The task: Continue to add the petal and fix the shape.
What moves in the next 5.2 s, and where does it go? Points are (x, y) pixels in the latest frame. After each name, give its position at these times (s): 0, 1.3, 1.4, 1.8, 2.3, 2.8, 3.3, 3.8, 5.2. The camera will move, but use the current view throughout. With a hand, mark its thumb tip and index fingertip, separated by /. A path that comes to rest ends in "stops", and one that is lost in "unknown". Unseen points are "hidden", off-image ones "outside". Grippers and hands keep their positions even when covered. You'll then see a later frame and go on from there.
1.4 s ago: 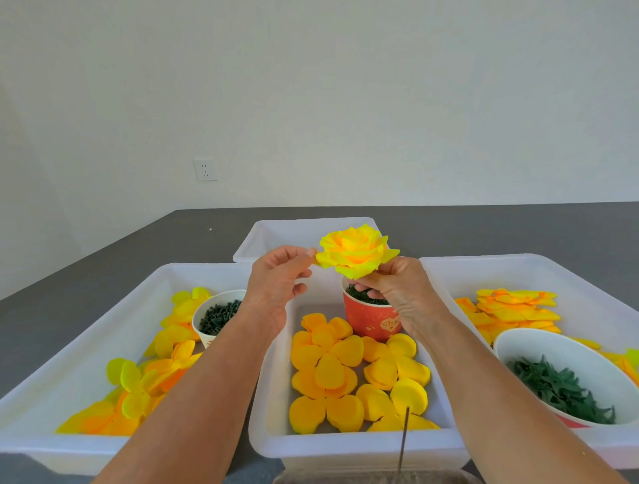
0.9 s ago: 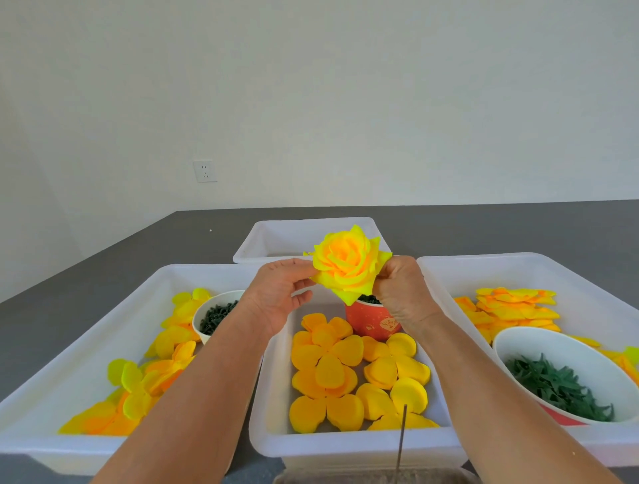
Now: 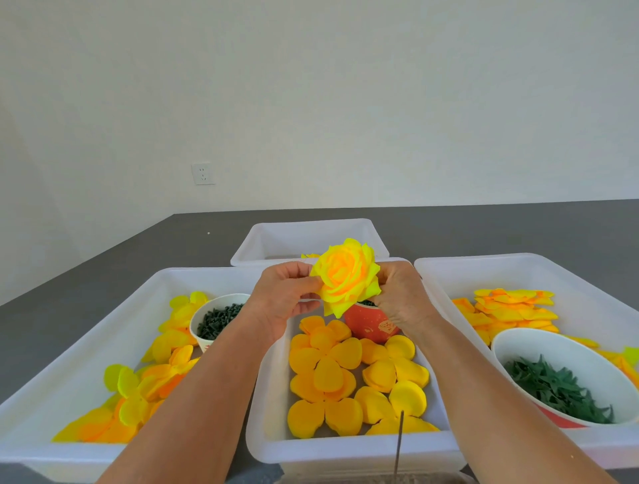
yellow artificial rose: (345, 275) (340, 280) (342, 279) (343, 278) (348, 265) (354, 258) (351, 258) (344, 269) (348, 266)
left hand: (324, 280)/(326, 275) (316, 284)/(317, 282) (317, 284)/(315, 280) (318, 289)/(320, 280) (312, 265)/(307, 262) (340, 269)/(326, 274) (323, 262)/(316, 251) (304, 256)/(315, 247) (321, 264)/(330, 253)
right hand: (352, 282)/(353, 284) (348, 288)/(347, 283) (348, 287)/(347, 282) (345, 289)/(344, 280) (349, 279)/(352, 272) (348, 274)/(349, 271) (345, 275)/(348, 272) (344, 280)/(340, 269) (358, 270)/(356, 275)

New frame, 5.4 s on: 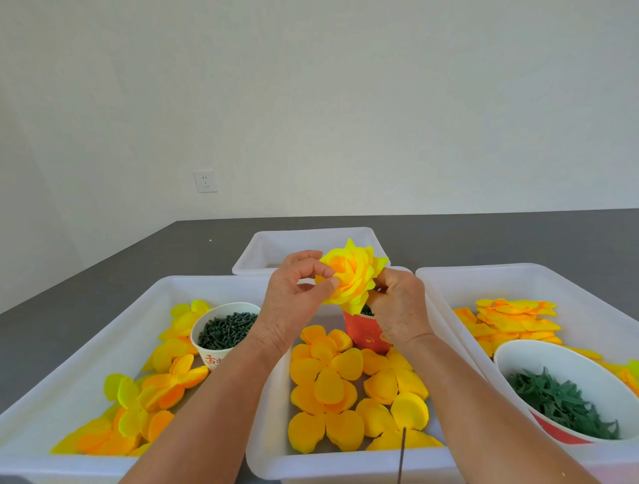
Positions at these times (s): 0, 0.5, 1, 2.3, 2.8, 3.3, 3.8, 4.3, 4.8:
yellow artificial rose: (352, 275) (350, 277) (353, 273) (347, 272) (343, 274) (337, 281) (332, 287) (317, 217) (306, 227)
left hand: (336, 279)/(338, 277) (320, 273)/(320, 260) (312, 266)/(311, 254) (332, 266)/(320, 255) (325, 256)/(327, 258) (317, 270)/(317, 265) (313, 263)/(315, 268) (295, 213)/(291, 211) (294, 231)/(293, 231)
right hand: (357, 280)/(355, 283) (360, 284)/(362, 294) (360, 283)/(360, 291) (346, 286)/(346, 280) (342, 287)/(341, 285) (344, 295)/(338, 289) (345, 287)/(348, 288) (330, 223)/(337, 224) (316, 232)/(324, 232)

